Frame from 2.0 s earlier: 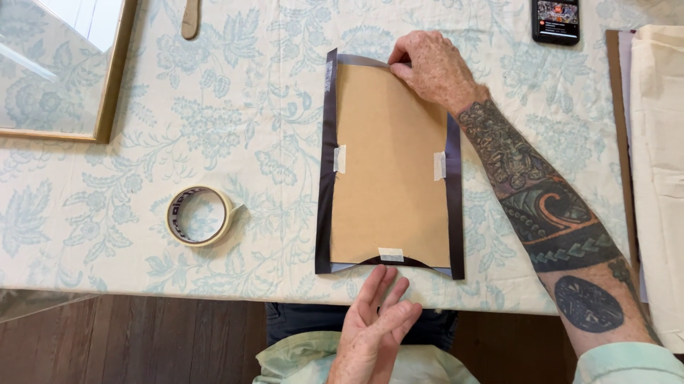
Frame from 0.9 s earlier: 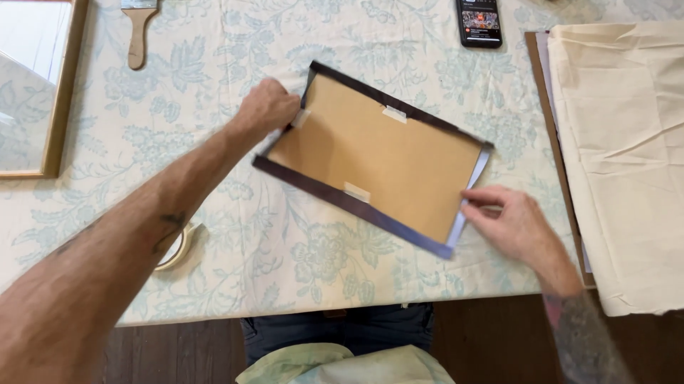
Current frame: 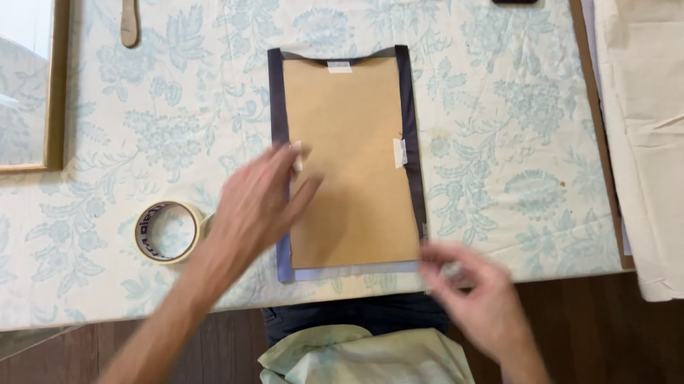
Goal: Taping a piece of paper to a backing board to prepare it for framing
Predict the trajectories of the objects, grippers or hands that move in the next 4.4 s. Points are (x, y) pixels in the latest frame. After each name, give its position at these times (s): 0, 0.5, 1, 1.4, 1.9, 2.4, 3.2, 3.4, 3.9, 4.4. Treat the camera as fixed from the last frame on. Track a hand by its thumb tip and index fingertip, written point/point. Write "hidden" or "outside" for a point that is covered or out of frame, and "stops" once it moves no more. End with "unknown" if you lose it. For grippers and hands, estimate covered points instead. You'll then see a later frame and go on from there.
roll of masking tape: (169, 231) (169, 231) (169, 231) (169, 231) (169, 231) (210, 256) (225, 255) (224, 253) hidden hidden
short strip of masking tape: hidden hidden hidden hidden hidden hidden (275, 244) (277, 242) (275, 242) (287, 291)
left hand: (321, 177)/(307, 157) (299, 231)/(277, 202) (340, 103)/(336, 72) (351, 96)/(327, 84) (218, 264)/(193, 225) (235, 280)/(225, 240) (262, 252)/(268, 241) (261, 246)/(265, 243) (260, 243)/(262, 246) (220, 243)/(228, 236)
right hand: (422, 279)/(419, 251) (416, 235)/(430, 191) (370, 105)/(353, 81) (375, 87)/(366, 80) (285, 217)/(268, 182) (238, 262)/(227, 220) (268, 260)/(262, 230) (262, 251)/(262, 233) (259, 250)/(261, 241) (237, 288)/(239, 285)

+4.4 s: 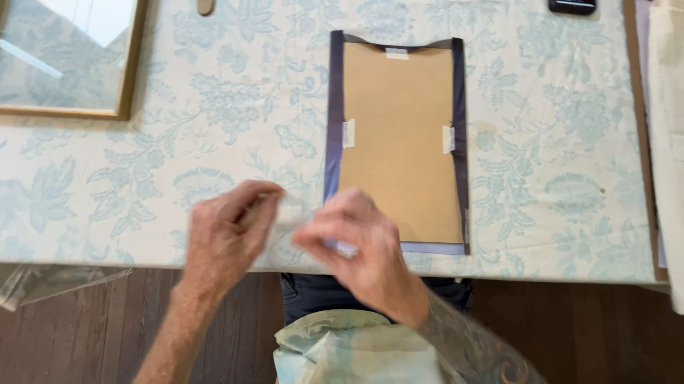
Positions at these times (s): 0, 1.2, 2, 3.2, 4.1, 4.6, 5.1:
short strip of masking tape: (342, 247) (395, 265) (391, 259) (395, 255) stops
left hand: (276, 201)/(284, 196) (349, 244)/(348, 256) (360, 240)/(356, 244) (370, 266)/(384, 247) (377, 257)/(385, 248) stops
right hand: (296, 239)/(299, 235) (398, 276)/(390, 269) (397, 272)/(384, 256) (400, 266)/(387, 247) (407, 261)/(393, 251) (409, 268)/(407, 253) (416, 252)/(414, 250)

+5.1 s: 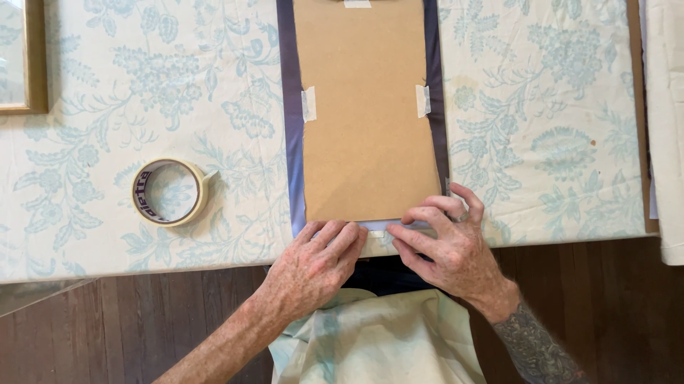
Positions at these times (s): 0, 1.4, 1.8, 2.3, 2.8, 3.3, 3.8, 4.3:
short strip of masking tape: (375, 236) (377, 226) (370, 223) (369, 217) (367, 213) (367, 209) stops
left hand: (353, 244)/(360, 226) (361, 228)/(355, 236) (362, 222)/(355, 229) (356, 215)/(350, 219) (357, 206)/(351, 212) (355, 199)/(349, 207) (357, 196)/(349, 189) (360, 199)/(353, 189)
right hand: (394, 231)/(391, 230) (378, 230)/(381, 215) (378, 224)/(379, 219) (375, 218)/(386, 214) (378, 216)/(381, 209) (376, 219)/(383, 214) (375, 215)/(388, 213) (377, 213)/(389, 212)

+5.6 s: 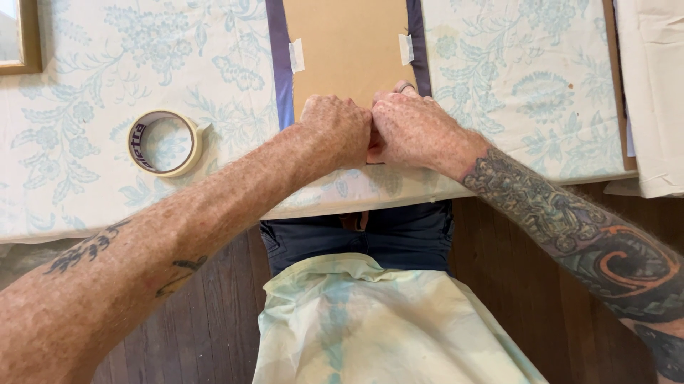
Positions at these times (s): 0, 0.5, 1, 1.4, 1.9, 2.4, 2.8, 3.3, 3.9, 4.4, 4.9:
left hand: (362, 144)/(354, 136) (356, 160)/(348, 140) (349, 162)/(333, 132) (358, 151)/(336, 131) (361, 205)/(354, 171) (366, 198)/(349, 173) (365, 206)/(351, 194) (361, 189)/(349, 161) (365, 186)/(350, 160) stops
right hand: (363, 156)/(381, 149) (364, 159)/(379, 148) (375, 159)/(375, 133) (369, 163)/(377, 135) (387, 143)/(393, 151) (347, 154)/(367, 157) (355, 151)/(370, 157) (359, 150)/(379, 155) (369, 158)/(387, 166) (372, 152)/(389, 155) (368, 151)/(384, 155)

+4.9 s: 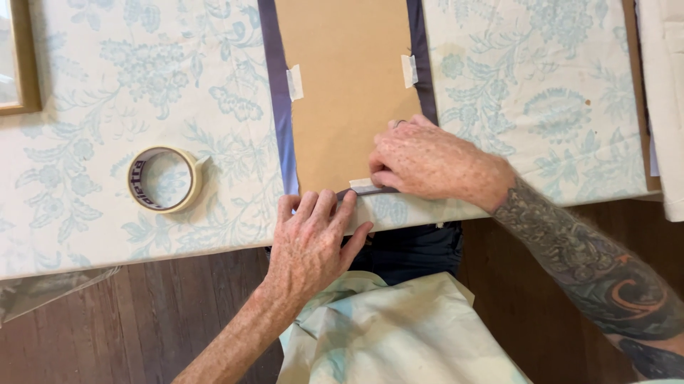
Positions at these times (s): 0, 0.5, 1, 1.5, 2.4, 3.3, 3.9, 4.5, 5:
left hand: (369, 219)/(353, 195) (371, 214)/(363, 195) (409, 194)/(413, 191) (424, 188)/(422, 193) (438, 182)/(423, 187) (416, 190)/(413, 185) (415, 186)/(416, 180) stops
right hand: (372, 181)/(389, 184) (402, 160)/(397, 158) (449, 203)/(446, 189) (449, 191)/(448, 191) (441, 190)/(447, 182) (446, 176)/(443, 174) stops

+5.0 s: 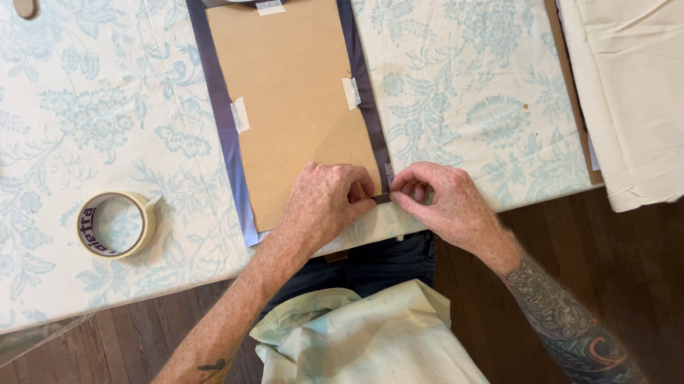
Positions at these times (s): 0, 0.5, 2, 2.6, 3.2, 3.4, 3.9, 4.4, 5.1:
left hand: (369, 206)/(370, 198) (371, 220)/(367, 204) (370, 215)/(362, 214) (376, 212)/(364, 213) (379, 212)/(371, 209) (382, 208)/(380, 205) (384, 203)/(373, 210) (387, 206)/(379, 204) (384, 201)/(371, 207)
right hand: (395, 196)/(393, 192) (391, 207)/(392, 192) (388, 209)/(390, 204) (387, 212)/(389, 203) (393, 208)/(390, 202) stops

